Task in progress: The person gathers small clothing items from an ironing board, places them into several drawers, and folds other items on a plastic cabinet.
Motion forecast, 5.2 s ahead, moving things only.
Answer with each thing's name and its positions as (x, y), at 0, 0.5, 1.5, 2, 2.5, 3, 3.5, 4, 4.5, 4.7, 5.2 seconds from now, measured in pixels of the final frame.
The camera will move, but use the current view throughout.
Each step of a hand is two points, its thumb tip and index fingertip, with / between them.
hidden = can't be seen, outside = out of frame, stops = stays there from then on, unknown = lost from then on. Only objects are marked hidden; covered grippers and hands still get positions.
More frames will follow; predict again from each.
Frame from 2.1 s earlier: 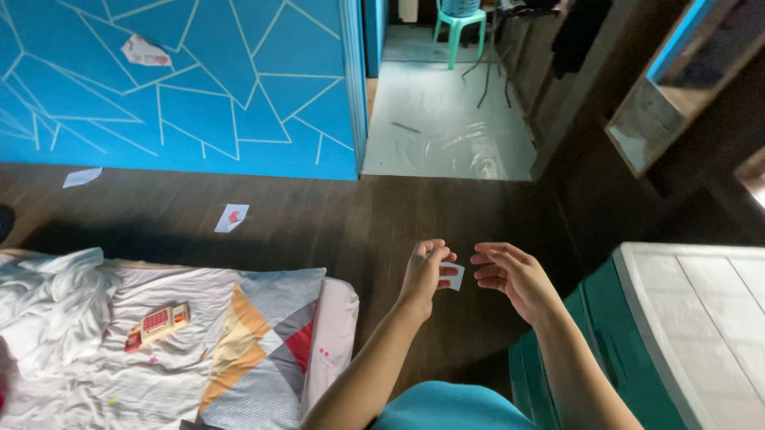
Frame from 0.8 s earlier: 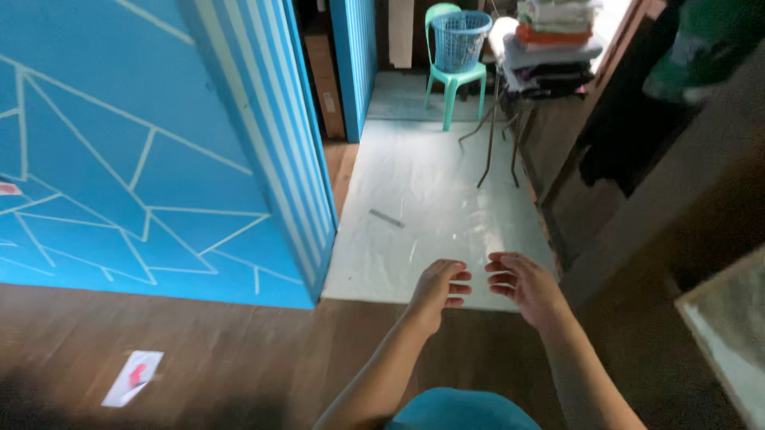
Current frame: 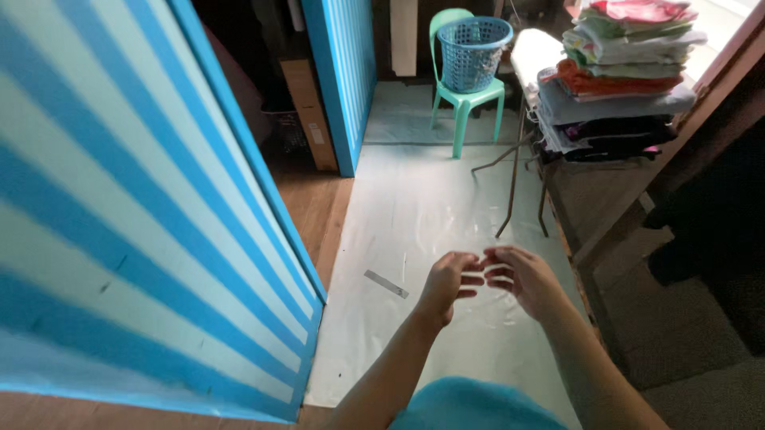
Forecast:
white and lavender rolled socks: hidden hidden (574, 73) (559, 107) (568, 110) (577, 126) (600, 106) (594, 101) (587, 104) (591, 113) (595, 124)
yellow rolled socks: hidden hidden (617, 142) (617, 142) (617, 142) (617, 142) (617, 142) (617, 142) (624, 160) (627, 130) (575, 149)
light blue rolled socks: hidden hidden (637, 135) (637, 135) (637, 135) (637, 135) (637, 135) (646, 155) (659, 145) (663, 113) (608, 132)
pale green rolled socks: hidden hidden (599, 118) (599, 118) (599, 118) (599, 118) (599, 118) (599, 118) (599, 118) (599, 118) (594, 135)
left hand: (467, 256)/(476, 260) (488, 173)/(493, 179) (517, 61)/(520, 68) (543, 65)/(542, 72) (571, 107)/(570, 107) (584, 123)/(582, 132) (610, 92)/(617, 110) (602, 95)/(606, 109) (590, 102)/(599, 112) (598, 108)/(603, 121) (606, 116)/(606, 130)
right hand: (502, 251)/(488, 253) (526, 171)/(516, 173) (543, 79)/(540, 80) (567, 104)/(576, 107) (579, 110)/(592, 113) (576, 128)/(591, 128) (602, 126)/(607, 130) (624, 157)/(674, 167) (634, 152)/(671, 156) (635, 125)/(675, 120) (577, 142)/(606, 146)

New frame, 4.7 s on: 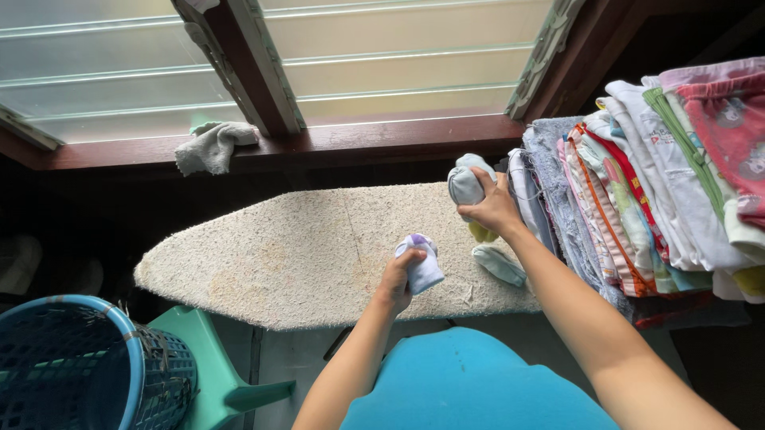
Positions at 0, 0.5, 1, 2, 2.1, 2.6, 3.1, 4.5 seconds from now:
white and lavender rolled socks: (421, 264) (431, 259) (434, 260) (434, 259) (429, 256) (414, 324) outside outside
yellow rolled socks: (482, 229) (494, 306) (489, 291) (498, 278) (501, 290) (527, 412) outside outside
light blue rolled socks: (470, 179) (467, 251) (470, 233) (490, 231) (493, 237) (536, 340) outside outside
pale green rolled socks: (498, 265) (481, 271) (466, 276) (472, 257) (472, 255) (480, 348) outside outside
left hand: (424, 254)/(428, 247) (431, 243)/(439, 244) (433, 243)/(445, 247) (429, 243)/(444, 241) (423, 239)/(441, 235) (403, 306)/(461, 327) outside outside
right hand: (460, 213)/(470, 166) (463, 295)/(459, 251) (458, 272)/(462, 244) (488, 245)/(491, 227) (502, 254)/(495, 233) (559, 363)/(532, 313) outside outside

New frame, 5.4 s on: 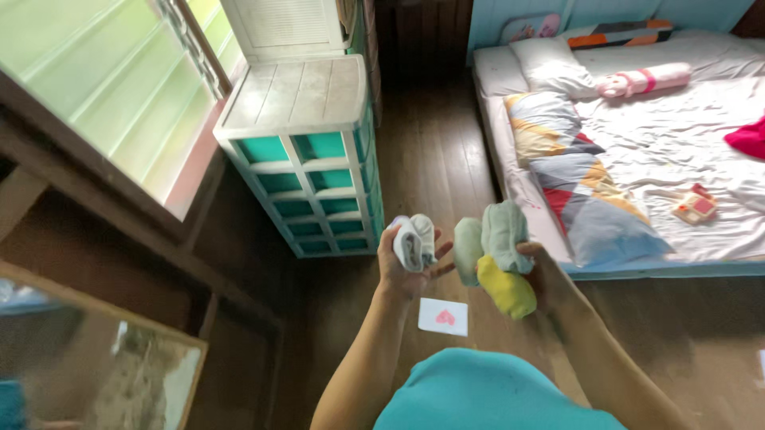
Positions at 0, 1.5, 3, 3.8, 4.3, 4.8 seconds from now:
white and lavender rolled socks: (414, 242) (330, 65) hidden hidden hidden hidden
yellow rolled socks: (506, 288) (396, 54) outside outside outside outside
light blue rolled socks: (506, 235) outside outside outside outside outside
pale green rolled socks: (467, 250) (369, 46) outside outside hidden hidden
left hand: (397, 226)/(425, 222) (339, 69)/(314, 62) outside outside outside outside
right hand: (523, 246)/(489, 249) (386, 27)/(374, 39) outside outside outside outside

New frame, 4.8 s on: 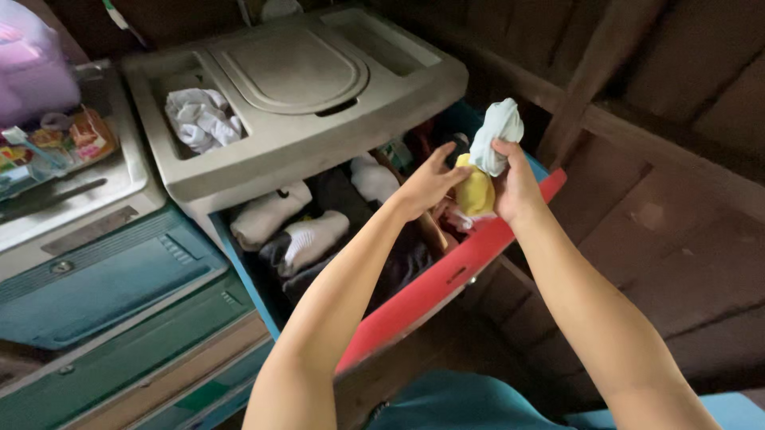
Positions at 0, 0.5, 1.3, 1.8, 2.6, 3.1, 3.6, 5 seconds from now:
yellow rolled socks: (473, 188) (425, 196) hidden hidden hidden hidden hidden hidden
light blue rolled socks: (496, 135) (489, 131) (458, 134) (446, 139) (417, 144) (419, 137) (419, 137) hidden
blue drawer with red front: (377, 245) (377, 245) (377, 245) (377, 245) (377, 245) (381, 244) (377, 235) (328, 189)
left hand: (472, 167)/(459, 145) (431, 167)/(406, 159) (435, 197)/(422, 147) (430, 204)/(437, 170) (406, 225)/(399, 198) (426, 333)/(395, 273) (402, 293)/(377, 247) (311, 184)/(265, 137)
right hand: (500, 143)/(488, 136) (483, 141)/(487, 129) (456, 157)/(452, 141) (457, 139)/(469, 141) (428, 172)/(430, 162) (476, 273)/(453, 217) (467, 239)/(446, 189) (372, 135)/(359, 104)

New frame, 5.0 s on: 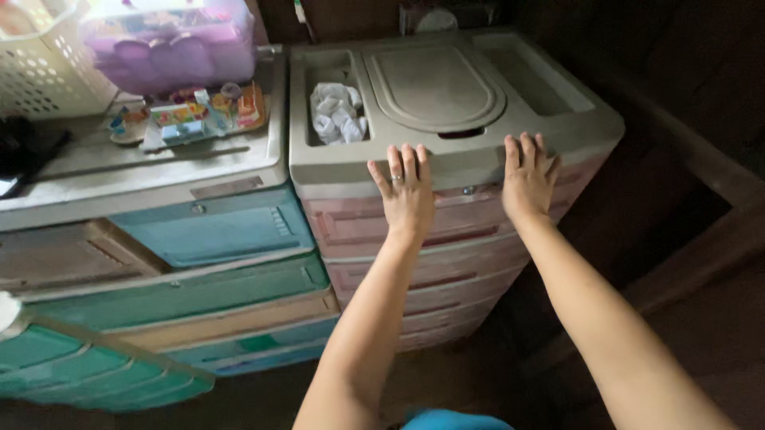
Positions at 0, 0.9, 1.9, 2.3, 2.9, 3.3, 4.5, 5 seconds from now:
blue drawer with red front: (460, 209) (472, 230) hidden hidden hidden hidden hidden hidden
left hand: (440, 200)/(418, 147) (450, 265)/(429, 198) outside outside outside outside outside outside
right hand: (512, 169)/(510, 138) (489, 204)/(516, 162) outside outside outside outside outside outside

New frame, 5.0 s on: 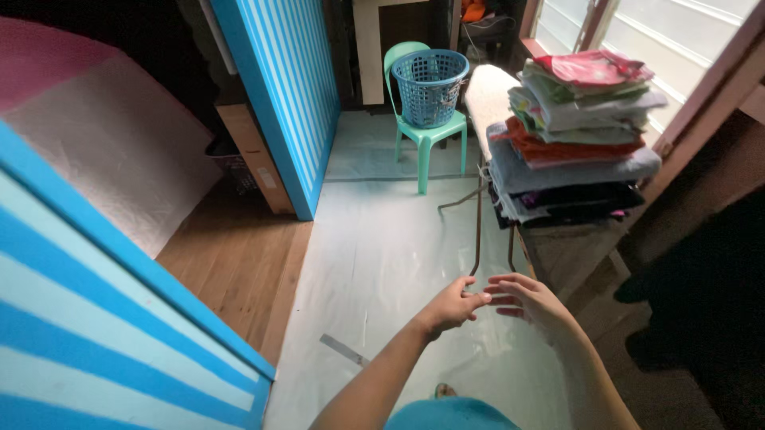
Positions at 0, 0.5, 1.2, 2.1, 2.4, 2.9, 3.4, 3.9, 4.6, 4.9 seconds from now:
stack of folded colorful clothes: (580, 105) (580, 105) (580, 105) (571, 128) (570, 128) (612, 184) (616, 236) (559, 195) (431, 208) (367, 245)
left hand: (488, 294)/(472, 278) (484, 226)/(476, 221) (509, 172)/(514, 184) (535, 156)/(539, 175) (536, 153)/(539, 168) (571, 198)/(575, 200) (594, 215)/(599, 227) (560, 186)/(569, 190) (461, 196)/(448, 200) (412, 231)/(395, 232)
right hand: (504, 281)/(492, 280) (488, 214)/(478, 218) (506, 125)/(509, 121) (596, 133)/(622, 127) (609, 140)/(632, 130) (651, 158)/(688, 165) (654, 202)/(698, 214) (556, 148)/(605, 154) (428, 133)/(453, 131) (383, 157)/(394, 154)

